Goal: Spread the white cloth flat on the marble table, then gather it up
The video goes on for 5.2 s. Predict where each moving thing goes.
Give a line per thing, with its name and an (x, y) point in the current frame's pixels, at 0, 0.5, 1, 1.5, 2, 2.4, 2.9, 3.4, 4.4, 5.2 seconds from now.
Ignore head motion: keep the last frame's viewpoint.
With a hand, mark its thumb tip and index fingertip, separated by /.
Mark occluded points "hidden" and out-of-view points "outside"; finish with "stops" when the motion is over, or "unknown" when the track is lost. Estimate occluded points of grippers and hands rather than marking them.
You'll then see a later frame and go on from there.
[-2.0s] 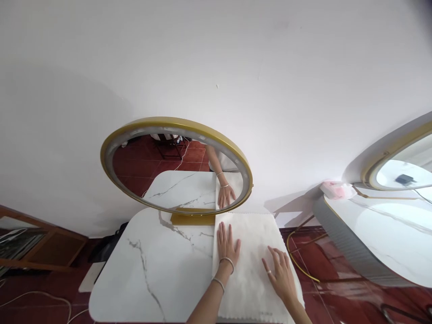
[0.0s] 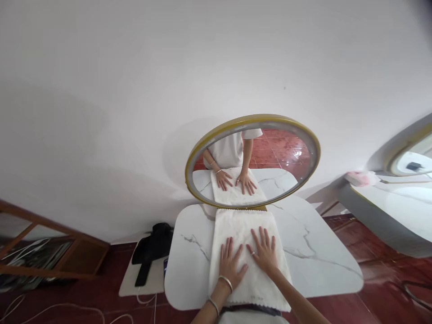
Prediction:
white cloth: (248, 256) (216, 262) (206, 254) (204, 233) (202, 247) (199, 233) (202, 262) (254, 258) hidden hidden
left hand: (245, 267)/(242, 246) (213, 271)/(209, 252) (202, 228)/(200, 216) (196, 211)/(196, 205) (196, 238)/(193, 224) (189, 223)/(189, 216) (181, 281)/(176, 267) (236, 259)/(235, 244) unknown
right hand: (249, 246)/(253, 230) (219, 248)/(222, 233) (210, 231)/(210, 217) (204, 213)/(206, 205) (204, 245)/(201, 231) (200, 224)/(199, 217) (193, 300)/(186, 276) (245, 279)/(243, 263) unknown

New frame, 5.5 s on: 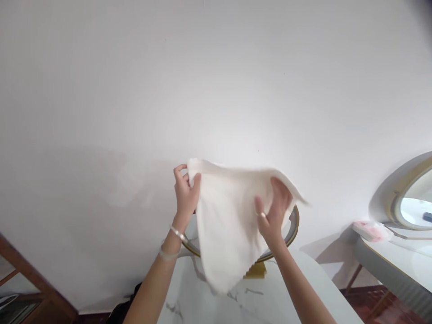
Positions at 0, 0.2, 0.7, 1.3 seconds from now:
white cloth: (235, 218) (239, 197) (254, 203) (224, 205)
left hand: (200, 177)/(188, 168) (203, 179)/(207, 168) (266, 185)/(270, 176) (216, 184)/(217, 175)

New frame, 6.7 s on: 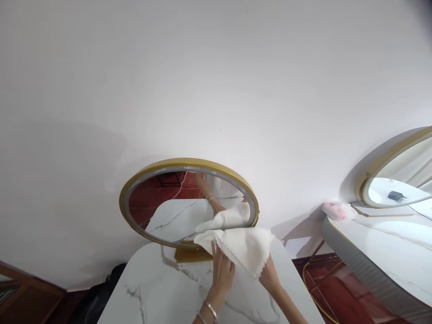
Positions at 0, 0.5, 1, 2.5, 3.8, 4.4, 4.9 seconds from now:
white cloth: (243, 246) (239, 267) (239, 298) (261, 289) (261, 265) (265, 278) (263, 266)
left hand: (231, 257)/(232, 239) (212, 277)/(212, 259) (191, 302)/(193, 295) (240, 267)/(236, 249) (250, 278)/(247, 258) (256, 296)/(251, 273) (253, 281)/(248, 261)
right hand: (251, 256)/(250, 242) (260, 279)/(254, 268) (290, 302)/(298, 311) (251, 265)/(252, 251) (268, 264)/(269, 250) unknown

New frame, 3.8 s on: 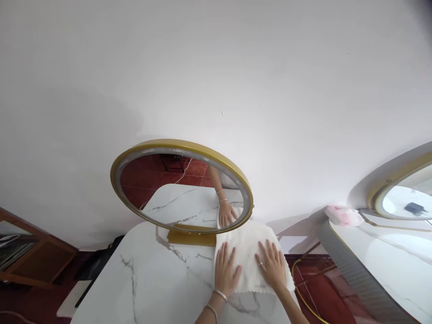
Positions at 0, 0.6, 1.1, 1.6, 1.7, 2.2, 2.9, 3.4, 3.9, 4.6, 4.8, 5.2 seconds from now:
white cloth: (250, 257) (251, 268) (251, 258) (242, 259) (239, 262) (177, 282) (172, 288) (138, 295) (152, 259) (135, 288) (149, 258) (148, 254)
left hand: (237, 266)/(236, 248) (240, 282)/(238, 262) (239, 270)/(237, 251) (233, 274)/(229, 255) (228, 276)/(226, 257) (165, 280)/(167, 262) (166, 288)/(171, 269) (145, 263)/(149, 250) (156, 232)/(158, 222) (141, 268)/(140, 250) (151, 242)/(149, 228) (145, 245)/(146, 234)

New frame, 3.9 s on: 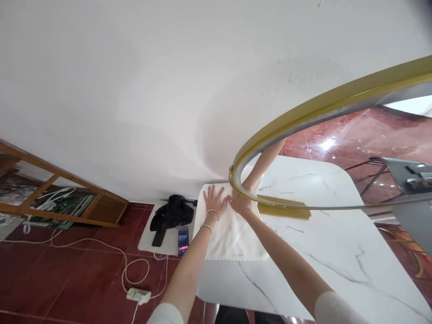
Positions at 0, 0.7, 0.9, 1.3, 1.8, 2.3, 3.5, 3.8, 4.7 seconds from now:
white cloth: (228, 222) (229, 249) (227, 222) (225, 218) (224, 254) (284, 268) (311, 283) outside outside
left hand: (226, 197)/(224, 188) (224, 231)/(219, 215) (223, 207)/(217, 194) (220, 210)/(216, 199) (211, 259)/(205, 243) (271, 267)/(269, 249) outside outside outside
right hand: (229, 194)/(233, 187) (233, 235)/(232, 219) (229, 208)/(229, 196) (230, 203)/(229, 197) (217, 277)/(217, 250) (279, 282)/(282, 263) unknown

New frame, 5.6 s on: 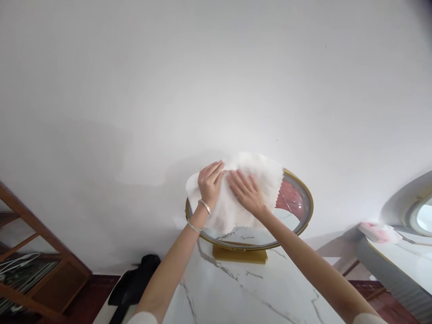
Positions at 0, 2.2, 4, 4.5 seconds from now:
white cloth: (236, 191) hidden (264, 233) (260, 205)

